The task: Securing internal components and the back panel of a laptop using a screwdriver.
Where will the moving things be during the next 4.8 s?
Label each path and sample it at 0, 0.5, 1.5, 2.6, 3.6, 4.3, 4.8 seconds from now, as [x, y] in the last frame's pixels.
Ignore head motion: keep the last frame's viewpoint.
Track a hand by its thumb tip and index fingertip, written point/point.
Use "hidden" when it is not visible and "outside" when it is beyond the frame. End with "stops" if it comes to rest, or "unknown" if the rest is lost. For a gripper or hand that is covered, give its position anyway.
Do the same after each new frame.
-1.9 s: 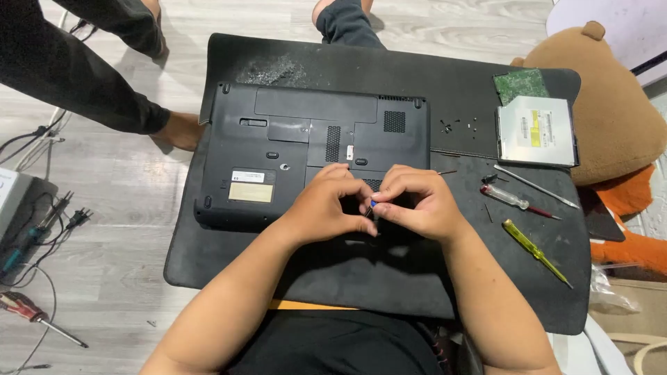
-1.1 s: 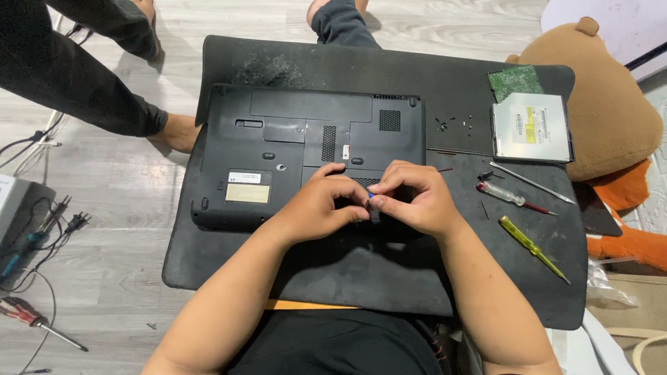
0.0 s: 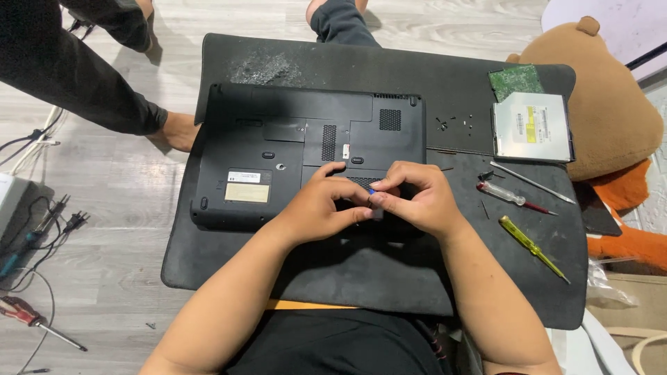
left hand: [371, 214]/[374, 206] [378, 228]/[365, 206] [374, 223]/[366, 207] [372, 221]/[366, 207] [374, 225]/[363, 209] [371, 214]/[378, 198] [374, 216]/[375, 199]

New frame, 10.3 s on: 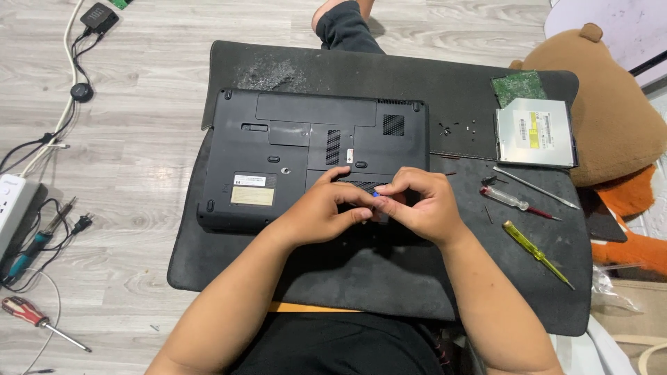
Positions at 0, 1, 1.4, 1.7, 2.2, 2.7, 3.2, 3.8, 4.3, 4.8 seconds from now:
left hand: [372, 215]/[380, 211] [379, 227]/[363, 209] [375, 215]/[375, 207] [378, 217]/[383, 198] [379, 221]/[379, 199] [378, 217]/[373, 202] [377, 218]/[380, 191] [376, 218]/[384, 193] stops

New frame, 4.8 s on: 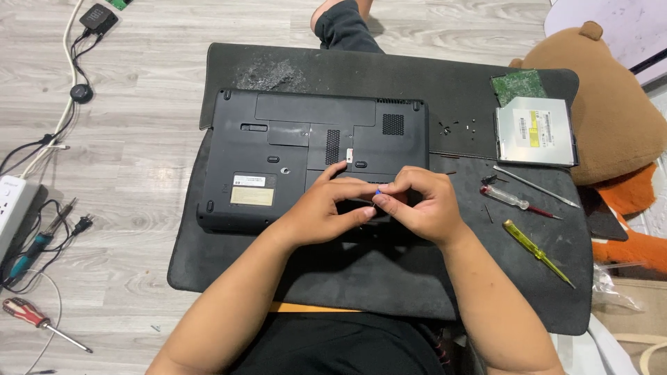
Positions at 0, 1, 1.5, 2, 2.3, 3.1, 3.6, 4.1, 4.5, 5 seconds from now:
left hand: [376, 214]/[385, 195] [374, 217]/[380, 212] [374, 219]/[376, 211] [371, 222]/[364, 211] [370, 213]/[378, 211] [376, 223]/[359, 203] [319, 161]/[324, 141] [342, 176]/[355, 163] [376, 217]/[379, 208] [370, 218]/[378, 210]

